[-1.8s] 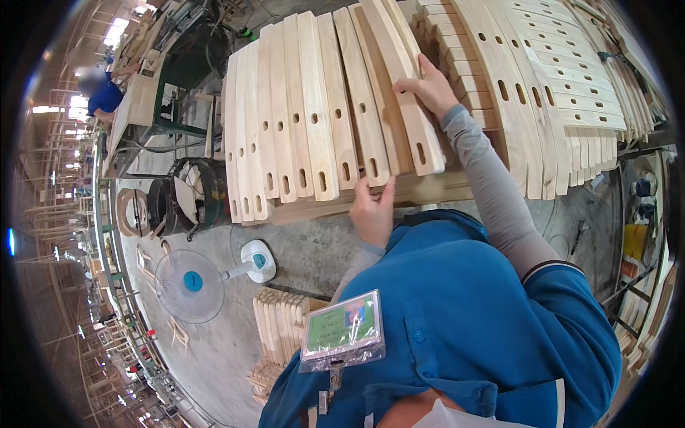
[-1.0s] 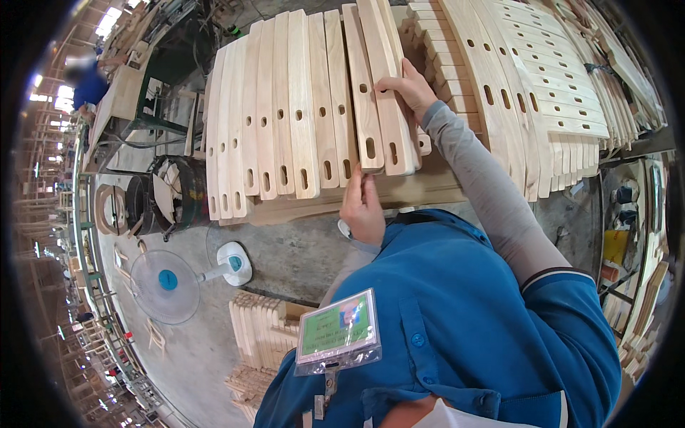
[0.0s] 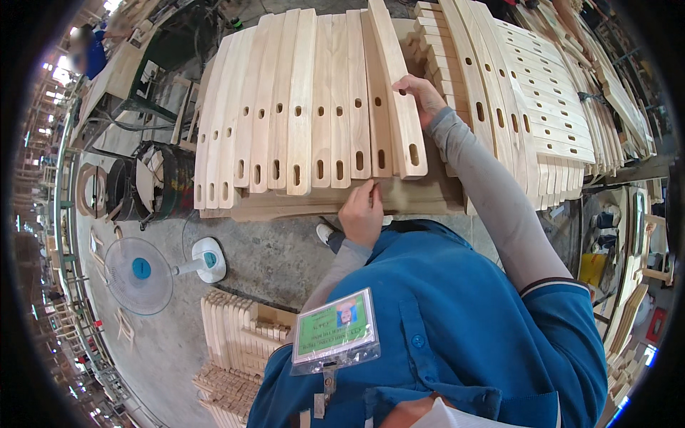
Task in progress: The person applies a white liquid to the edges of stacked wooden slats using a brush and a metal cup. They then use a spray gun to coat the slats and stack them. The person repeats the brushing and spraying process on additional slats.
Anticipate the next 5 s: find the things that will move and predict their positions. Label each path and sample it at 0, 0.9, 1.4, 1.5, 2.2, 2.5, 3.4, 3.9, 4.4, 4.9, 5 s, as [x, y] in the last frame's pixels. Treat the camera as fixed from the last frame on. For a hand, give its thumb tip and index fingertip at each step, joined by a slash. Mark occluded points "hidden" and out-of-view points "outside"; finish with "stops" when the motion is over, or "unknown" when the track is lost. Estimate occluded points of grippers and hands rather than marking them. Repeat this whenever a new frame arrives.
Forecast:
thin wooden glue brush stick: hidden hidden hidden hidden hidden hidden hidden [221, 153] [207, 143] [199, 186] [216, 207]
curved wooden slat with two slots: [397, 88] [357, 97] [341, 91] [337, 90] hidden hidden hidden hidden hidden hidden hidden
row of slotted wooden slats: [284, 104] [284, 104] [303, 102] [303, 100] [311, 100] [320, 88] stops
left hand: [377, 188]/[372, 185] [183, 171]/[176, 161] [203, 101]/[223, 91] [205, 97]/[227, 85] [277, 199]/[278, 158] [285, 204]/[289, 149] [249, 181]/[234, 146] [207, 164]/[207, 159] [207, 139]/[211, 148] [196, 112]/[205, 112] [213, 87]/[217, 82]
right hand: [395, 84]/[389, 78] [345, 96]/[354, 75] [343, 103]/[356, 90] [353, 99]/[365, 85] [324, 190]/[297, 153] [324, 182]/[297, 155] [353, 169]/[351, 146] [243, 182]/[227, 170] [204, 205]/[196, 184] [181, 220]/[204, 186] [199, 230]/[216, 214]

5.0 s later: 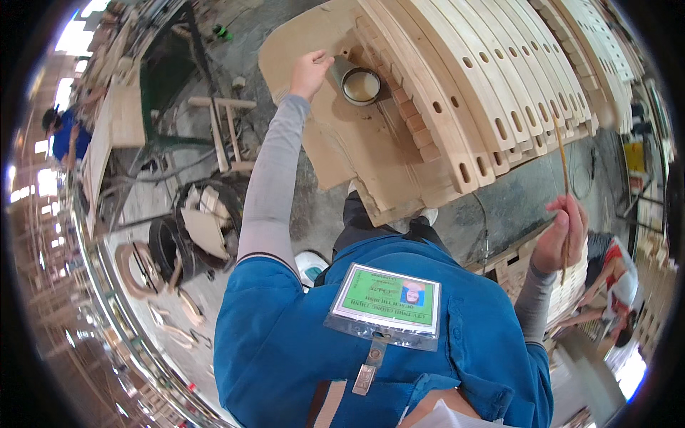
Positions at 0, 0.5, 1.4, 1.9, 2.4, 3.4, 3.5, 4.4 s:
metal glue cup with flat gray-green handle: [359, 85] [366, 84] [394, 36] [369, 12] [371, 44] [362, 33] [362, 32] [362, 27]
thin wooden glue brush stick: [564, 187] [496, 210] [506, 207] [411, 108] [540, 84] [536, 57] [538, 59] [548, 61]
left hand: [334, 56]/[327, 52] [351, 74]/[350, 73] [349, 27]/[379, 15] [335, 7]/[357, 2] [343, 34]/[362, 37] [334, 26]/[352, 26] stops
right hand: [566, 219]/[565, 194] [484, 225]/[498, 210] [513, 230]/[532, 226] [430, 107]/[425, 118] [535, 62]/[534, 78] [534, 37]/[536, 54] [526, 40]/[532, 59] [542, 38]/[548, 58]

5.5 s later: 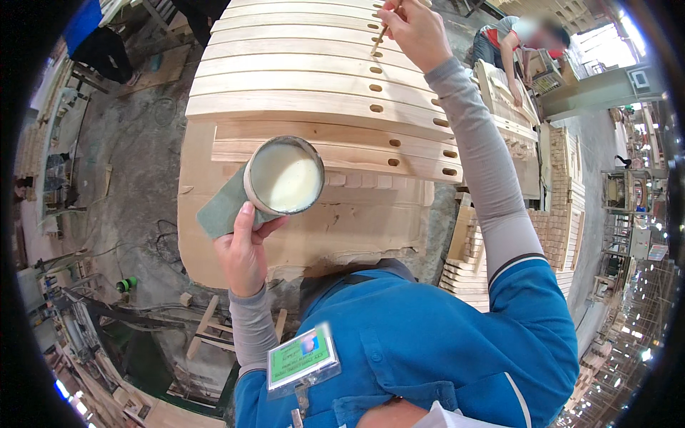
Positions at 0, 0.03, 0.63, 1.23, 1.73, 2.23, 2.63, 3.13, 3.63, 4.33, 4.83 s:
metal glue cup with flat gray-green handle: [275, 179] [275, 177] [266, 158] [292, 144] [280, 156] [275, 156] [273, 153] [269, 152] [267, 146] [265, 142] [273, 111]
thin wooden glue brush stick: [386, 26] [387, 24] [435, 60] [417, 148] [409, 10] [400, 10] outside outside outside outside [381, 57]
left hand: [243, 206]/[252, 187] [243, 205]/[252, 186] [232, 190]/[239, 163] [260, 173]/[263, 147] [248, 181]/[254, 162] [242, 182]/[248, 165] [240, 178]/[246, 161] [236, 177]/[243, 159] [233, 171]/[241, 155] [232, 166]/[238, 148] [238, 137]/[243, 115]
right hand: [394, 12]/[401, 11] [391, 10]/[398, 9] [490, 36]/[470, 33] [445, 128]/[435, 137] outside outside outside outside outside outside [387, 49]/[379, 50]

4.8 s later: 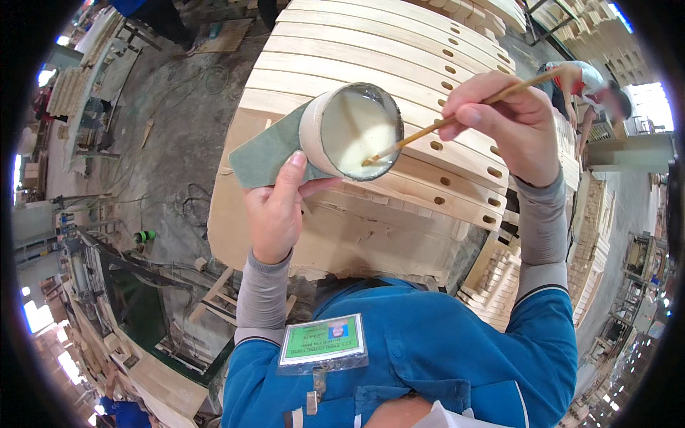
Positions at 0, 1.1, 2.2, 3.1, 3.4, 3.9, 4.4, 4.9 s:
metal glue cup with flat gray-green handle: [335, 135] [320, 128] [441, 191] [389, 203] [386, 204] [416, 208] [448, 227] [441, 207]
thin wooden glue brush stick: [460, 116] [468, 1] [552, 229] [530, 150] [527, 142] [545, 172] [539, 261] [562, 161]
left hand: [295, 156]/[303, 131] [279, 150]/[291, 134] [397, 210]/[405, 177] [349, 223]/[359, 203] [346, 227]/[356, 207] [380, 225]/[388, 205] [412, 244]/[419, 213] [406, 220]/[415, 206]
right hand: [468, 109]/[459, 107] outside [571, 217]/[565, 221] [526, 146]/[525, 149] [516, 141]/[518, 144] [543, 168]/[542, 166] [553, 254]/[550, 254] [577, 157]/[569, 154]

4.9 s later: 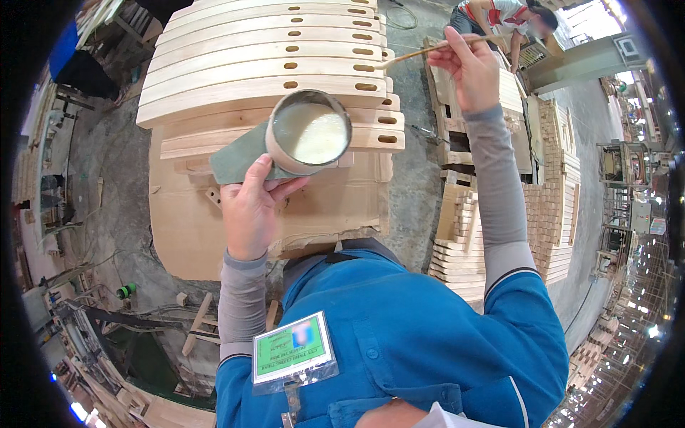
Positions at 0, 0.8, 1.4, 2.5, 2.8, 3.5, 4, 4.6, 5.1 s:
metal glue cup with flat gray-green handle: [299, 135] [257, 144] [262, 142] [267, 97] [259, 95] [266, 92] [291, 92] [274, 91] [261, 90]
thin wooden glue brush stick: [437, 47] [366, 32] [410, 61] [417, 23] [386, 16] [407, 30] [412, 81] [418, 13] [358, 3]
left hand: [262, 158]/[274, 144] [225, 174]/[236, 158] [233, 169]/[240, 148] [234, 121]/[245, 108] [225, 120]/[235, 107] [234, 117]/[242, 100] [259, 114]/[263, 94] [242, 113]/[253, 102] [228, 116]/[238, 102]
right hand: [450, 35]/[444, 38] [352, 23]/[361, 26] [438, 47]/[430, 44] [411, 9]/[414, 17] [369, 12]/[377, 18] [417, 18]/[413, 20] [429, 65]/[418, 66] [414, 0]/[416, 8] outside/[363, 4]

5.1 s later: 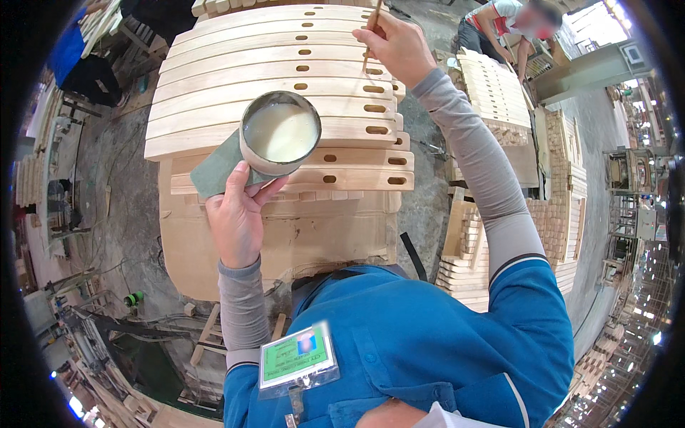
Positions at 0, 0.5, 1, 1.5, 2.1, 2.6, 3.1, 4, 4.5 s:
metal glue cup with flat gray-green handle: [272, 137] [279, 133] [299, 145] [313, 125] [272, 136] [271, 136] [290, 143] [267, 133] [255, 136]
thin wooden glue brush stick: [371, 34] [417, 41] [430, 138] [443, 43] [392, 28] [377, 18] [442, 110] [420, 16] [377, 6]
left hand: [240, 165]/[249, 148] [243, 161]/[255, 143] [261, 174]/[266, 143] [279, 147]/[291, 135] [241, 163]/[249, 148] [238, 164]/[247, 147] [252, 173]/[256, 144] [238, 161]/[247, 145] [225, 168]/[234, 151]
right hand: [362, 31]/[376, 34] [409, 37]/[411, 38] [426, 124]/[426, 127] [446, 31]/[441, 37] [381, 17]/[389, 21] [365, 16]/[377, 19] [440, 111]/[433, 101] [412, 4]/[417, 11] [363, 3]/[372, 2]

